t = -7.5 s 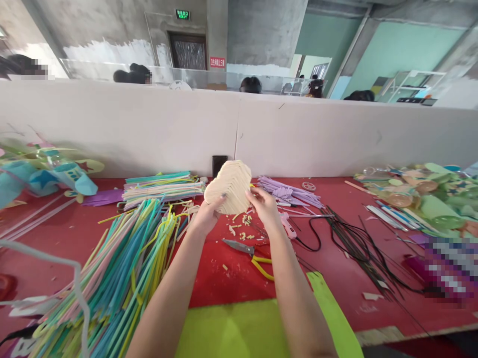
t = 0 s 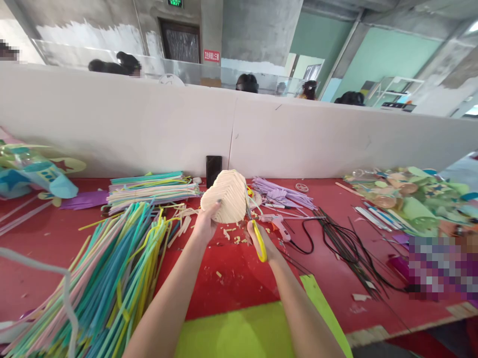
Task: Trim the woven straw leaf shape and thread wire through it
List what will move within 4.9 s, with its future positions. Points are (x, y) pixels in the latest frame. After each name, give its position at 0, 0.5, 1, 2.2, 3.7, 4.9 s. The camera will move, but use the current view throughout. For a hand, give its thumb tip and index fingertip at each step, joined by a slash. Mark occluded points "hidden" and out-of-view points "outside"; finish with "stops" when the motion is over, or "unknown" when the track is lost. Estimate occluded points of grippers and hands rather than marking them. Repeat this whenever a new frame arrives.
pale yellow woven leaf shape: (226, 197) (227, 198) (226, 198) (208, 206) (216, 192) (218, 236)
yellow-handled scissors: (254, 225) (254, 225) (254, 224) (257, 239) (255, 228) hidden
left hand: (220, 203)/(217, 193) (222, 203)/(219, 193) (221, 203)/(218, 194) (197, 206)/(205, 198) (209, 197)/(206, 186) (212, 243)/(207, 233)
right hand: (247, 221)/(242, 230) (247, 221)/(242, 230) (246, 222)/(246, 233) (260, 237)/(255, 258) (250, 230)/(249, 236) unknown

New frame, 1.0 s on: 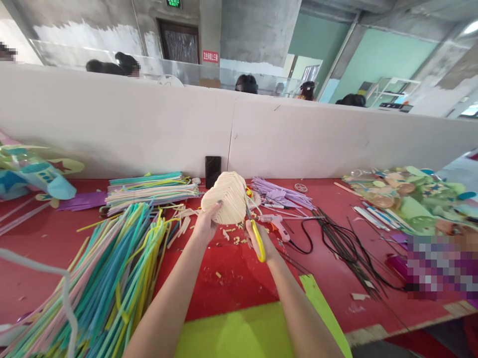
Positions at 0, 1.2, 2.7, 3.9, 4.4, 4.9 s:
pale yellow woven leaf shape: (226, 199) (208, 207) (216, 193) (217, 237) (217, 244) (216, 244)
yellow-handled scissors: (253, 225) (257, 239) (255, 228) hidden hidden (251, 273)
left hand: (221, 204)/(218, 194) (197, 206)/(204, 199) (209, 198)/(205, 187) (212, 244)/(206, 234) (211, 251)/(206, 239) (209, 253)/(203, 240)
right hand: (245, 222)/(245, 233) (259, 237)/(254, 258) (250, 230)/(249, 236) unknown

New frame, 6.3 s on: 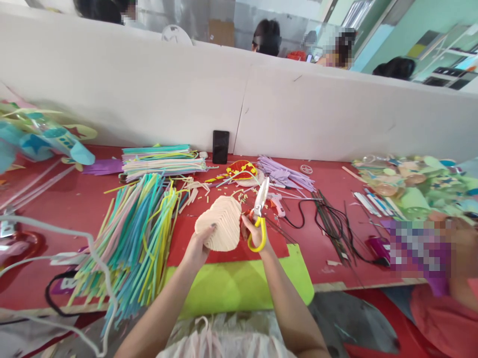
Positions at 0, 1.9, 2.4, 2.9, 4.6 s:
pale yellow woven leaf shape: (220, 224) (222, 193) (215, 179) (236, 231) (226, 209)
yellow-handled scissors: (258, 216) (249, 221) (244, 226) (266, 208) (271, 210)
left hand: (214, 227)/(213, 218) (223, 208)/(215, 193) (214, 191)/(210, 180) (226, 221)/(224, 218) (222, 207)/(223, 205)
right hand: (245, 216)/(247, 228) (240, 219)/(235, 221) (236, 223)/(230, 224) (250, 207)/(242, 205) (256, 200)/(254, 205)

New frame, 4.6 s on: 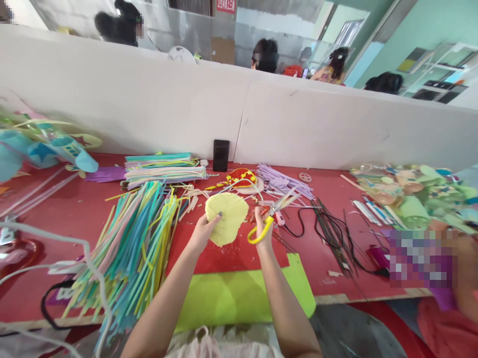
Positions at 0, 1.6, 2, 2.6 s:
pale yellow woven leaf shape: (226, 217) (223, 207) stops
yellow-handled scissors: (270, 218) hidden hidden (248, 228)
left hand: (222, 215)/(223, 213) (222, 210)/(219, 204) stops

